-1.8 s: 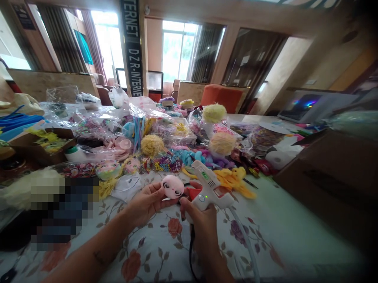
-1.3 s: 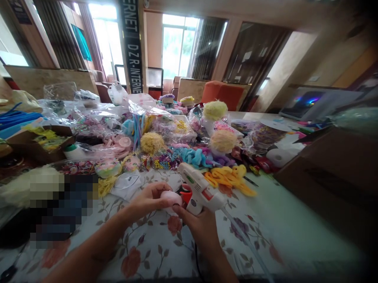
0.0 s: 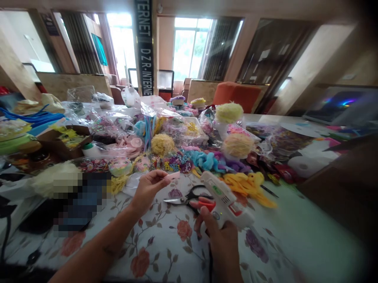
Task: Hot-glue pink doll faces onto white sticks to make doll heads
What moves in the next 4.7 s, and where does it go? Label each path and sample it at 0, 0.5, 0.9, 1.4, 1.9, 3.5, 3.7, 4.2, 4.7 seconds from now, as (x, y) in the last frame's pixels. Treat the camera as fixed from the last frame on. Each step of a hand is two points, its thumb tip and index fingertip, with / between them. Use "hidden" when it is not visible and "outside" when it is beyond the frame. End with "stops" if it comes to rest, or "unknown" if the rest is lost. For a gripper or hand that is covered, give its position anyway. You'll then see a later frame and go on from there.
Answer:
pink doll face: (172, 177) (172, 173) (174, 173) (174, 174) (169, 173) (161, 174) stops
white hot glue gun: (224, 203) (206, 213) (205, 212) (205, 212) (203, 210) hidden (204, 207) stops
left hand: (171, 180)/(169, 178) (172, 181)/(169, 180) (174, 182)/(171, 182) (175, 183)/(171, 182) (173, 182)/(172, 182) (166, 185)/(172, 185) stops
right hand: (199, 206)/(196, 202) (188, 219)/(183, 220) (188, 219)/(182, 224) (189, 218)/(183, 220) (187, 218)/(186, 247) unknown

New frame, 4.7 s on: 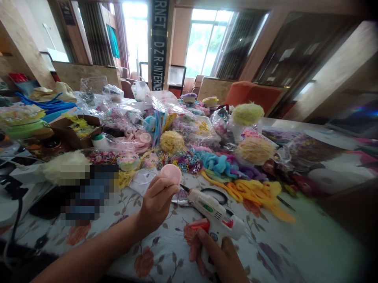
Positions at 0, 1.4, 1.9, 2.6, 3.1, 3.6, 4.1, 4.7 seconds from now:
pink doll face: (171, 175) (170, 173) (173, 172) (170, 173) (169, 173) (179, 179) (184, 191) (175, 180)
white hot glue gun: (214, 214) hidden (218, 223) (371, 240) (350, 229) (348, 225) hidden hidden
left hand: (175, 189)/(183, 190) (176, 184)/(180, 185) (175, 183)/(179, 185) (176, 186)/(175, 185) (175, 182)/(171, 181) (177, 183)/(174, 184) (183, 191)/(181, 193) (169, 172)/(170, 176)

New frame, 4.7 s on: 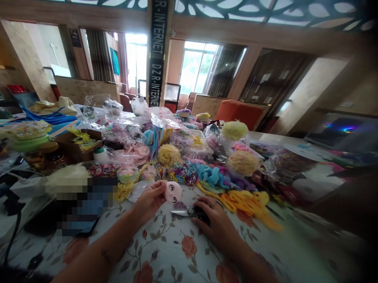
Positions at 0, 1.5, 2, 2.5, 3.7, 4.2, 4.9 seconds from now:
pink doll face: (173, 192) (181, 223) stops
bunch of multicolored bead strings: (180, 174) (203, 179) (203, 179) (205, 182) (203, 182) (205, 182) (200, 176)
left hand: (168, 184)/(169, 188) (171, 182)/(173, 178) (187, 171)/(185, 166) (188, 175)/(191, 174) (183, 174)/(182, 175) (169, 166)/(170, 170) (175, 151)/(177, 150)
right hand: (197, 217)/(194, 205) (219, 169)/(218, 174) (221, 170)/(220, 176) (225, 172)/(223, 176) (223, 171)/(221, 177) (224, 171)/(221, 177) (226, 168)/(222, 175)

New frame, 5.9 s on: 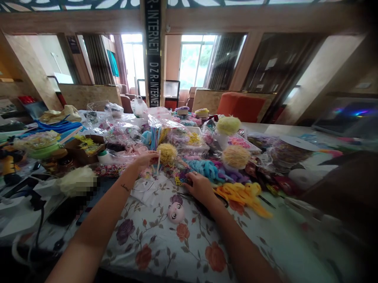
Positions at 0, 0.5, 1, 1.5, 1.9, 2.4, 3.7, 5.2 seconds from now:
pink doll face: (176, 212) (176, 212) (176, 212) (176, 212) (176, 212) (176, 212) (167, 208) (163, 206)
white stick: (159, 161) (169, 173) (181, 205) (176, 225) (191, 218) (201, 197) (175, 187) (186, 190)
left hand: (160, 153)/(160, 154) (168, 166)/(165, 168) (166, 205)/(166, 204) unknown
right hand: (184, 182)/(187, 180) (178, 179)/(176, 181) (193, 208)/(192, 213) (190, 227)/(191, 235) (206, 221)/(199, 224) (212, 207)/(210, 210) (184, 197)/(182, 202) (201, 187)/(201, 190)

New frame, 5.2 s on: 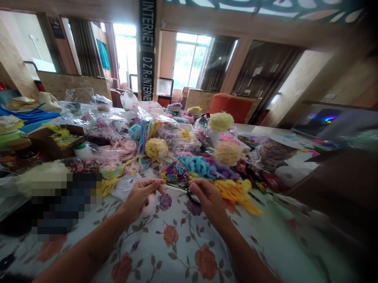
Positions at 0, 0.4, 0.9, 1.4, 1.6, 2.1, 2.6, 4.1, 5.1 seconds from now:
pink doll face: (149, 205) (155, 207) (160, 216) (161, 190) (167, 192) (174, 193) (172, 192) (174, 191) (168, 189)
white stick: (175, 187) (174, 189) (174, 194) (181, 188) (182, 192) (186, 193) (183, 190) (177, 203) hidden
left hand: (159, 179)/(163, 182) (166, 182)/(168, 186) (174, 190)/(174, 206) (160, 185)/(163, 177) (169, 193)/(168, 177) (167, 187)/(170, 183) (171, 194)/(167, 194) (175, 202)/(171, 201) (173, 200)/(176, 206)
right hand: (193, 183)/(192, 187) (180, 191)/(180, 205) (176, 198)/(173, 189) (180, 190)/(181, 194) (174, 196)/(176, 196) (177, 196)/(182, 202) (186, 190)/(184, 193) (177, 202)/(178, 211) (178, 198)/(179, 201)

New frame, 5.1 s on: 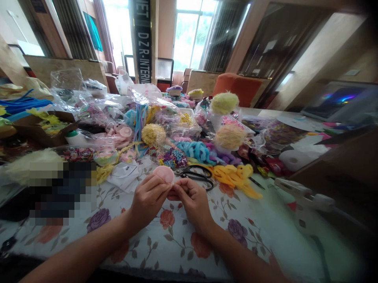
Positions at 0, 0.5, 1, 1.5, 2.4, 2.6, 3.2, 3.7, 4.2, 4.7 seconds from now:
left hand: (169, 186)/(172, 191) (169, 189)/(173, 194) (168, 189)/(173, 194) (168, 186)/(172, 188) (168, 184)/(172, 186) (168, 187)/(173, 189) (167, 183)/(171, 185) (169, 186)/(173, 189) (168, 186)/(172, 187) (167, 183)/(170, 180)

